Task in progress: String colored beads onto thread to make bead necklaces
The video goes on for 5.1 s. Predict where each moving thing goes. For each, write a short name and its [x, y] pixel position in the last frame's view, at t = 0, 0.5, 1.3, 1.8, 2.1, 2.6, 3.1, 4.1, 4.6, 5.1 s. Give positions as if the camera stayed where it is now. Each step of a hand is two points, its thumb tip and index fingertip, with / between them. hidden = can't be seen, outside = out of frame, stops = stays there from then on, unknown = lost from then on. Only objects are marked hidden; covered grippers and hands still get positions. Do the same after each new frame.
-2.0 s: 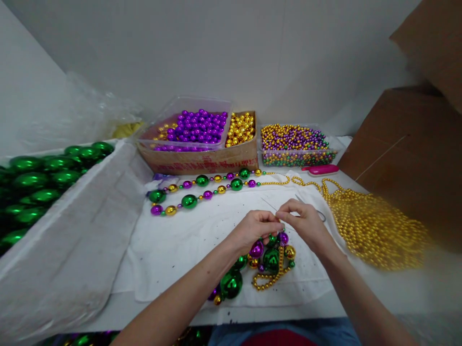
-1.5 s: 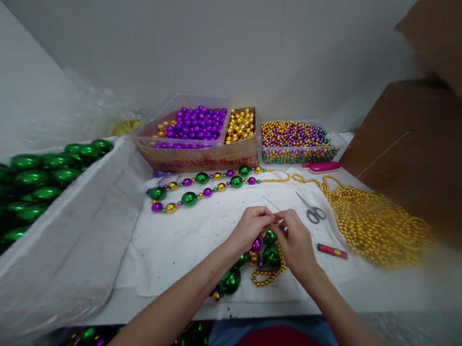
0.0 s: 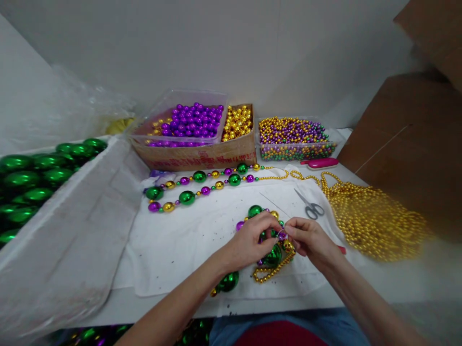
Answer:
green, purple and gold bead necklace: [263, 252] [262, 251] [262, 243] [264, 249] [264, 251] [264, 252] [268, 251] [260, 244] [250, 253] [250, 257]
left hand: [278, 238]/[284, 235] [279, 228]/[276, 235] [287, 247]/[290, 238] [280, 247]/[277, 253] [285, 247]/[279, 253] [285, 242]/[273, 242] [274, 242]/[274, 249] [238, 253]/[243, 262] [241, 257]/[240, 276] [266, 292]/[273, 314]
right hand: [285, 227]/[288, 235] [287, 236]/[280, 239] [288, 241]/[287, 244] [287, 248]/[284, 249] [290, 243]/[291, 249] [291, 255]/[285, 259] [280, 235]/[275, 235] [296, 237]/[297, 237] [287, 247]/[292, 254] [273, 278]/[277, 289]

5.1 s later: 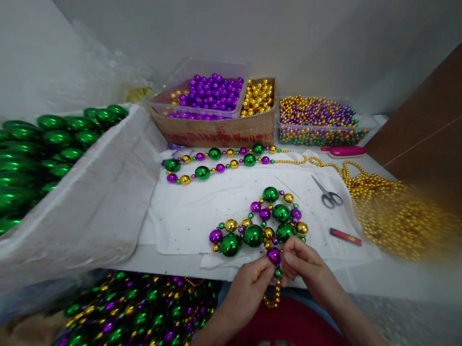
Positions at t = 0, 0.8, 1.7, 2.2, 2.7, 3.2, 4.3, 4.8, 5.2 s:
green, purple and gold bead necklace: [263, 233] [275, 236] [273, 238] [273, 234] [273, 229] [262, 226] [272, 210] [279, 213] [279, 221]
left hand: [276, 266]/[282, 286] [308, 290]/[304, 315] [297, 285]/[281, 294] [284, 283]/[279, 293] [273, 263]/[263, 272] [235, 220]/[231, 228] [278, 248]/[272, 259] [293, 249]/[286, 262] [293, 279]/[282, 292]
right hand: [287, 255]/[289, 265] [339, 259]/[344, 274] [304, 316]/[311, 336] [290, 270]/[295, 285] [262, 308]/[275, 328] [299, 223]/[295, 212] [333, 209]/[329, 201] [301, 251]/[300, 258] [313, 215]/[314, 200]

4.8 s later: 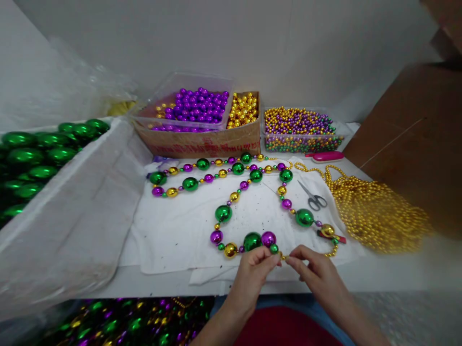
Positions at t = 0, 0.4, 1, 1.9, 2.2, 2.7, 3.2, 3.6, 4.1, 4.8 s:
green, purple and gold bead necklace: [267, 219] [268, 227] [271, 224] [271, 220] [270, 220] [274, 221] [273, 223] [277, 218] [280, 216] [281, 215]
red lighter: [335, 237] [335, 237] [334, 230] [333, 224] [337, 227] [339, 230] stops
left hand: [282, 254]/[276, 268] [282, 284]/[272, 299] [280, 273]/[270, 286] [278, 259]/[274, 272] [282, 257]/[276, 270] [289, 262]/[282, 273] [283, 267]/[277, 279] [293, 266]/[295, 277] [284, 260]/[285, 275] [263, 251]/[265, 264]
right hand: [290, 255]/[289, 263] [301, 219]/[301, 205] [311, 214]/[320, 216] [336, 223]/[334, 218] [311, 233]/[318, 220] [323, 240]/[325, 234] [295, 271]/[293, 287] [314, 237]/[315, 251] [308, 232]/[312, 244] [308, 233]/[312, 245]

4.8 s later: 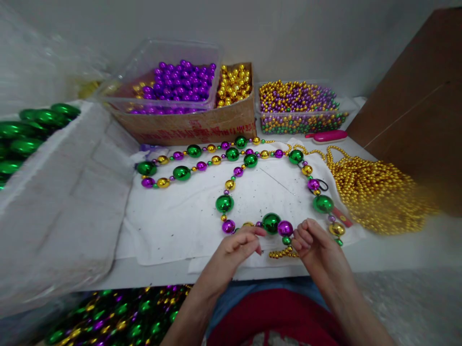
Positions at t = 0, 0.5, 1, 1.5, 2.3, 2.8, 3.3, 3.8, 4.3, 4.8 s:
left hand: [259, 243]/[261, 255] [268, 233]/[269, 241] [282, 237]/[280, 247] [281, 252]/[285, 265] [263, 242]/[267, 254] [265, 236]/[263, 250] [268, 238]/[266, 253] [276, 249]/[274, 269] [293, 267]/[280, 285] [310, 245]/[293, 265]
right hand: [307, 221]/[312, 233] [319, 232]/[326, 249] [328, 239]/[337, 256] [302, 243]/[309, 261] [302, 237]/[307, 249] [306, 238]/[316, 255] [307, 238]/[317, 253] [311, 239]/[321, 255] [315, 244]/[324, 260] [310, 248]/[319, 268]

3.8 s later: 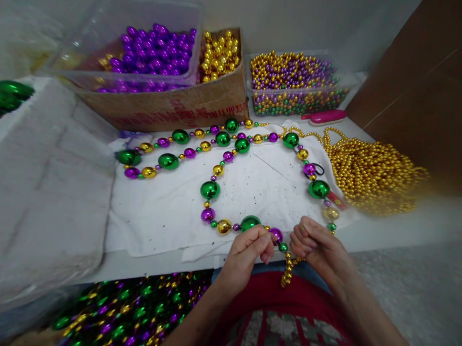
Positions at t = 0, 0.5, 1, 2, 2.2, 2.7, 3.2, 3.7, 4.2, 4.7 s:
green, purple and gold bead necklace: [266, 194] [266, 193] [267, 191] [269, 191] [273, 187] [272, 180] [271, 187] [265, 189] [258, 191] [255, 214]
left hand: [268, 238]/[267, 257] [285, 257]/[272, 275] [304, 235]/[285, 257] [302, 304]/[272, 314] [302, 340]/[269, 334] [309, 264]/[295, 280] [278, 216]/[270, 236] [284, 302]/[268, 305] [313, 270]/[278, 270] [303, 218]/[280, 231]
right hand: [305, 226]/[315, 241] [309, 231]/[318, 247] [304, 237]/[313, 257] [303, 222]/[314, 238] [310, 217]/[323, 235] [311, 206]/[317, 226] [304, 211]/[304, 230] [286, 222]/[295, 238] [300, 222]/[307, 234] [301, 204]/[307, 223]

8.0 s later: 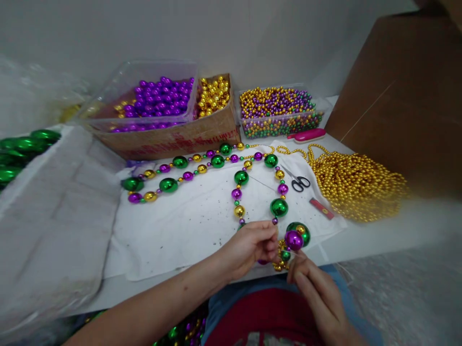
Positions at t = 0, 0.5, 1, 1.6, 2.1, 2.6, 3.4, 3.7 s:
green, purple and gold bead necklace: [266, 213] [262, 225] [259, 227] [258, 226] [252, 207] [252, 209] [236, 204] [221, 194]
left hand: [279, 230]/[273, 240] [280, 279]/[283, 282] [274, 290]/[278, 293] [274, 293]/[275, 288] [259, 226]/[260, 231] [251, 209]/[260, 207] [222, 192]/[227, 188] [217, 164]/[223, 162]
right hand: [300, 279]/[295, 295] [287, 277]/[286, 297] [286, 289]/[280, 311] [288, 271]/[287, 294] [277, 225]/[267, 202] [256, 264]/[253, 233] [254, 215]/[249, 219] [240, 222]/[237, 200]

